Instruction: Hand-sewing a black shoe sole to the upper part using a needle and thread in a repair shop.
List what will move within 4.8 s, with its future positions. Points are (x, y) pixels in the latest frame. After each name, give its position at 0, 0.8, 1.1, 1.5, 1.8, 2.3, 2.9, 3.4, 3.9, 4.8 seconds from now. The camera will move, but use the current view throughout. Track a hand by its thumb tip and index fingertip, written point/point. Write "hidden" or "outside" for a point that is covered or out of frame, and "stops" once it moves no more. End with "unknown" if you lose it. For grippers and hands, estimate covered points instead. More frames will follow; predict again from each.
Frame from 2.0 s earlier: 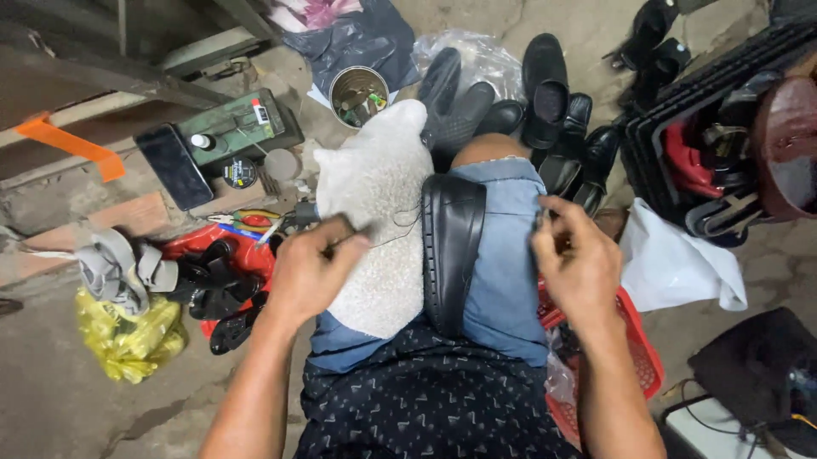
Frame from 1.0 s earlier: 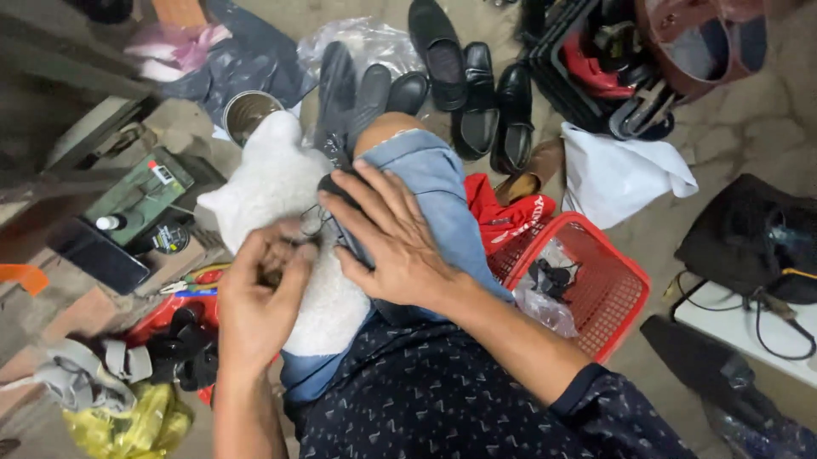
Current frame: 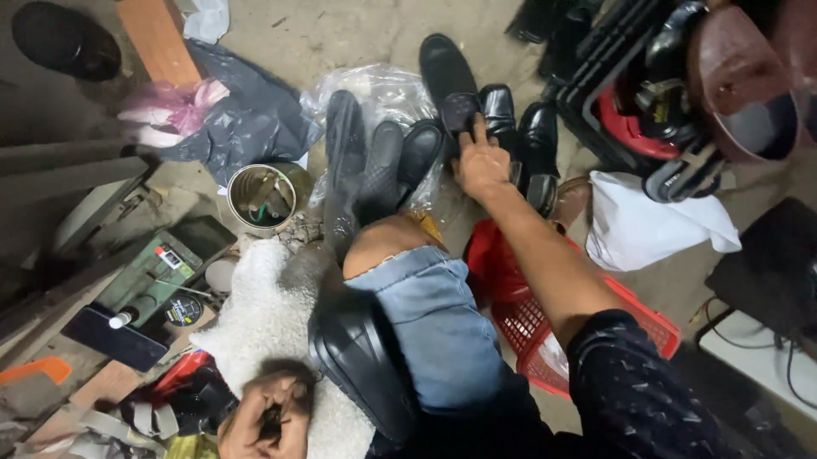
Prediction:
black leather loafer with treaded sole: (360, 357) (360, 357) (360, 357) (360, 357) (360, 357) (360, 357) (392, 372) (396, 372) (400, 378) (391, 401)
black slip-on shoe: (452, 89) (523, 157) (553, 172) (500, 121) (467, 68) (464, 78) stops
sewing awl: (272, 418) (272, 417) (278, 425) (278, 416) (265, 417) outside outside outside (302, 447) outside
black thread: (323, 385) (317, 377) (320, 377) (318, 376) (306, 372) (301, 408) (295, 458) (322, 415) (331, 408) (316, 314)
left hand: (284, 395)/(296, 385) (297, 387)/(301, 384) (302, 394)/(302, 392) (302, 386)/(302, 382) (288, 383)/(292, 384) outside outside (327, 436)/(301, 423) (310, 433)/(305, 438) outside
right hand: (455, 162)/(465, 136) (548, 283)/(561, 277) (570, 296)/(572, 263) (518, 214)/(528, 206) (473, 150)/(473, 112) (428, 376)/(431, 332) (337, 414)/(311, 384) (388, 442)/(407, 370) (389, 398)/(390, 386) (403, 400)/(395, 374)

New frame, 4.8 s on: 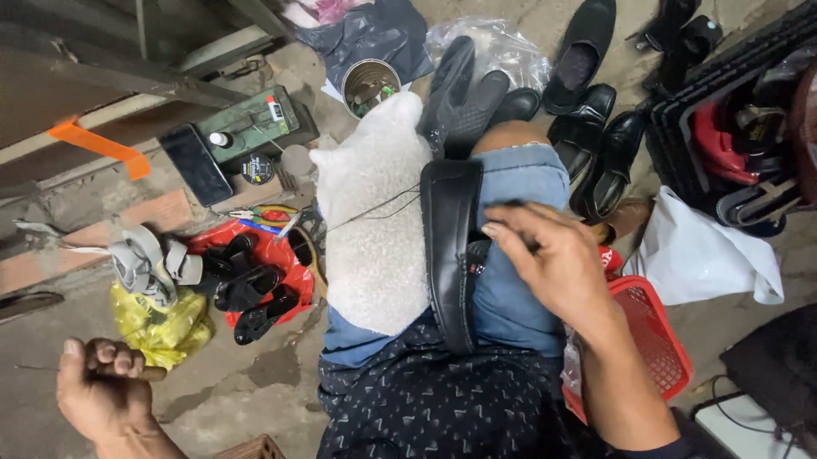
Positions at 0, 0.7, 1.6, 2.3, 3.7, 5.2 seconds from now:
black leather loafer with treaded sole: (451, 252) (451, 252) (451, 252) (468, 274) (474, 277) (454, 278)
sewing awl: (108, 371) (325, 236) (398, 228) (332, 290) (409, 256) (411, 237)
black thread: (377, 208) (404, 204) (424, 242) (376, 247) (421, 242) hidden
left hand: (78, 342)/(95, 363) (344, 226)/(337, 206) (409, 203)/(427, 197) (345, 288)/(349, 250) (397, 288)/(434, 244) (406, 250)/(404, 256)
right hand: (486, 232)/(483, 213) (626, 208)/(601, 237) (603, 215)/(598, 231) (463, 263)/(468, 237) (469, 278)/(460, 258) (525, 254)/(517, 243)

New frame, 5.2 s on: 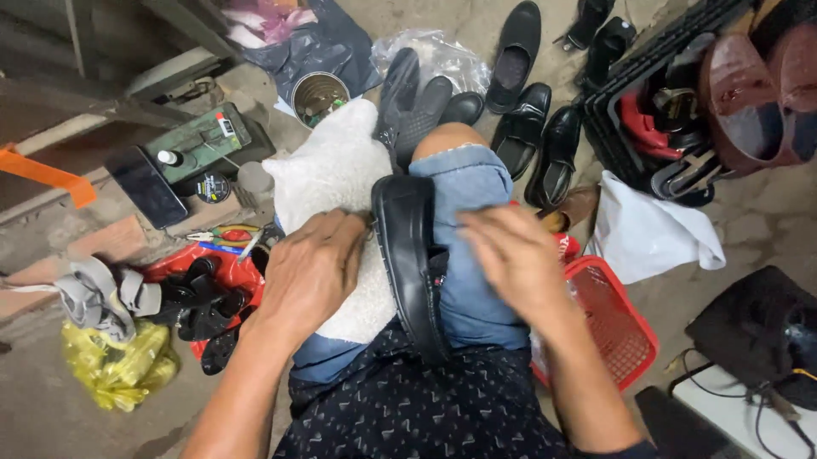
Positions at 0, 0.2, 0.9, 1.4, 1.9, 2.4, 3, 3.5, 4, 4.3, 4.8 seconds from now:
black leather loafer with treaded sole: (410, 265) (410, 265) (403, 250) (404, 242) (403, 225) (404, 236) (406, 241) (411, 243) (424, 247) (420, 248) (409, 251)
sewing awl: (361, 224) (358, 221) (353, 208) (358, 208) (287, 235) (285, 237) (327, 255) (322, 270) (348, 252) (325, 295) (126, 408)
black thread: hidden hidden hidden (365, 206) (334, 211) (357, 215) (366, 218) (352, 215) (367, 219) (372, 236) (353, 242)
left hand: (357, 237)/(356, 245) (352, 233)/(355, 238) (356, 215)/(358, 228) (375, 221)/(360, 219) (337, 246)/(278, 257) (325, 224)/(318, 233) (364, 239)/(368, 245) (353, 245)/(346, 273) (345, 238)/(358, 224) (351, 290)/(360, 284) (148, 384)/(142, 409)
right hand: (472, 232)/(464, 222) (450, 237)/(441, 233) (401, 206)/(384, 192) (420, 205)/(412, 214) (418, 197)/(406, 198) (468, 191)/(454, 177) (396, 205)/(398, 209) (407, 187)/(403, 203) (428, 186)/(421, 205) (419, 191)/(416, 201) (424, 213)/(433, 231)

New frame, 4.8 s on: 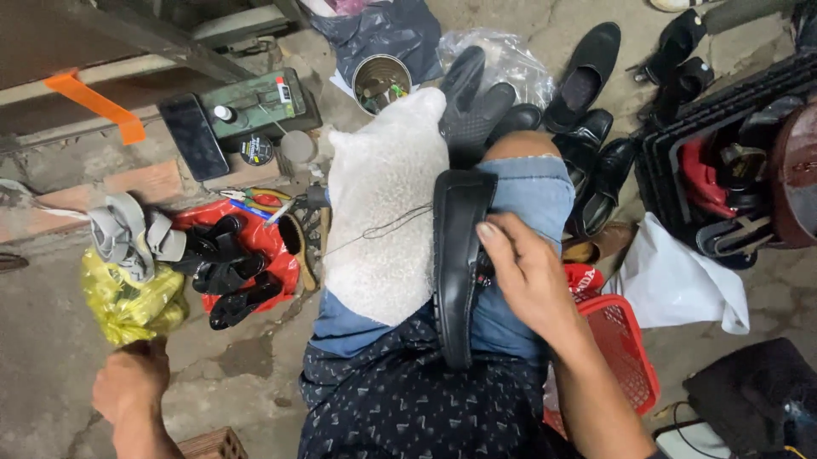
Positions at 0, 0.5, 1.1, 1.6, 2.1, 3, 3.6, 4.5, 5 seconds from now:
black leather loafer with treaded sole: (460, 264) (472, 265) (489, 238) (518, 266) (457, 279) (461, 263) (458, 258) (456, 262) (472, 261)
sewing awl: (138, 351) (358, 244) (428, 260) (402, 268) (357, 278) (400, 253) (401, 248) (347, 242) (400, 275)
black thread: (380, 229) (409, 218) (401, 226) (428, 229) (412, 243) (428, 225) (421, 229) (406, 217) (439, 263)
left hand: (163, 332)/(152, 354) (386, 230)/(383, 206) (462, 268)/(458, 226) (444, 261)/(438, 204) (402, 263)/(404, 263) (454, 254)/(416, 226) (452, 253)/(417, 230) (346, 250)/(349, 217) (402, 297)/(415, 270)
right hand: (484, 229)/(486, 247) (524, 234)/(529, 248) (555, 231)/(539, 242) (591, 233)/(570, 256) (509, 233)/(498, 245) (576, 232)/(568, 253) (646, 248)/(636, 269) (455, 266)/(462, 232) (483, 276)/(476, 243)

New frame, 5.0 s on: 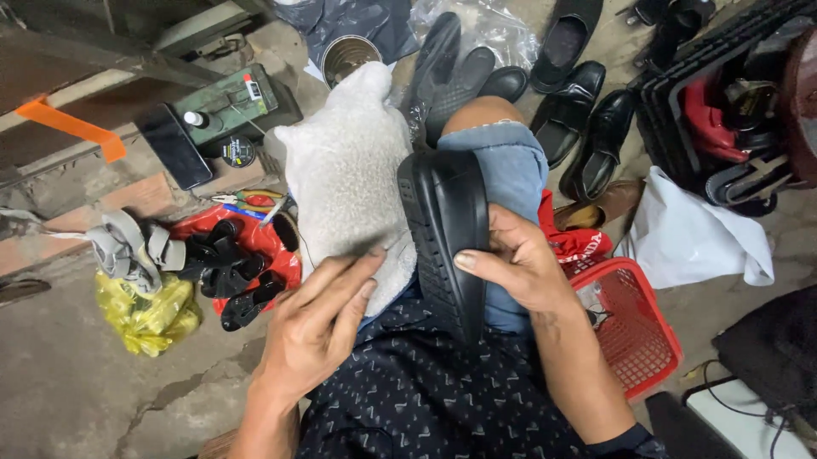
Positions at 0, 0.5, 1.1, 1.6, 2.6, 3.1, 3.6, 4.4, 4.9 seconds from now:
black leather loafer with treaded sole: (447, 242) (450, 242) (441, 245) (436, 234) (428, 233) (426, 243) (426, 243) (422, 246) (426, 237)
sewing awl: (364, 265) (399, 244) (381, 240) (386, 224) (387, 204) (388, 212) (383, 207) (387, 215) (349, 213)
black thread: (306, 251) (306, 251) (306, 251) (306, 251) (306, 251) (390, 274) hidden hidden (376, 203)
left hand: (368, 287)/(378, 259) (385, 274)/(405, 241) (375, 262)/(394, 228) (368, 248)/(403, 208) (381, 216)/(399, 207) (389, 219)/(398, 215) (388, 216)/(389, 222) (386, 226)/(388, 217) (397, 228)/(344, 227)
right hand: (458, 258)/(448, 224) (459, 249)/(452, 219) (443, 240)/(438, 229) (436, 230)/(427, 223) (457, 231)/(445, 220) (469, 222)/(464, 213) (503, 229)/(490, 227) (449, 216)/(449, 219) (449, 196)/(438, 202)

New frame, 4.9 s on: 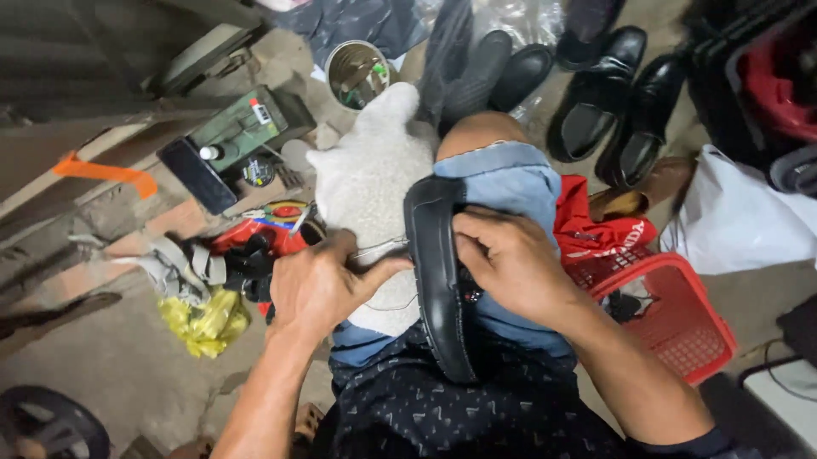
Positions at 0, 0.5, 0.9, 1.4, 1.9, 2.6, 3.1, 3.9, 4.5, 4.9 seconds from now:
black leather loafer with treaded sole: (438, 274) (445, 275) (445, 275) (447, 285) (461, 282) stops
sewing awl: (357, 258) (337, 277) (330, 295) (357, 317) (372, 301) (334, 316) (158, 399) (364, 297) (369, 292) (371, 284)
black thread: (383, 247) (380, 249) (379, 269) (394, 270) (391, 290) (378, 293) (379, 249) (400, 263) (496, 252) (506, 262)
left hand: (406, 270)/(355, 269) (365, 275)/(353, 294) (372, 279)/(371, 262) (388, 303)/(378, 324) (393, 296)/(369, 312) (355, 320)/(358, 317) (148, 367)/(151, 397) (396, 289)/(398, 267) (386, 284)/(411, 261) (388, 270)/(406, 252)
right hand: (457, 236)/(446, 244) (482, 240)/(476, 247) (467, 255)/(463, 231) (439, 242)/(426, 241) (470, 238)/(457, 242) (464, 234)/(455, 251) (476, 298)/(476, 268) (628, 251)/(633, 287) (652, 209)/(641, 232) (632, 207)/(625, 233)

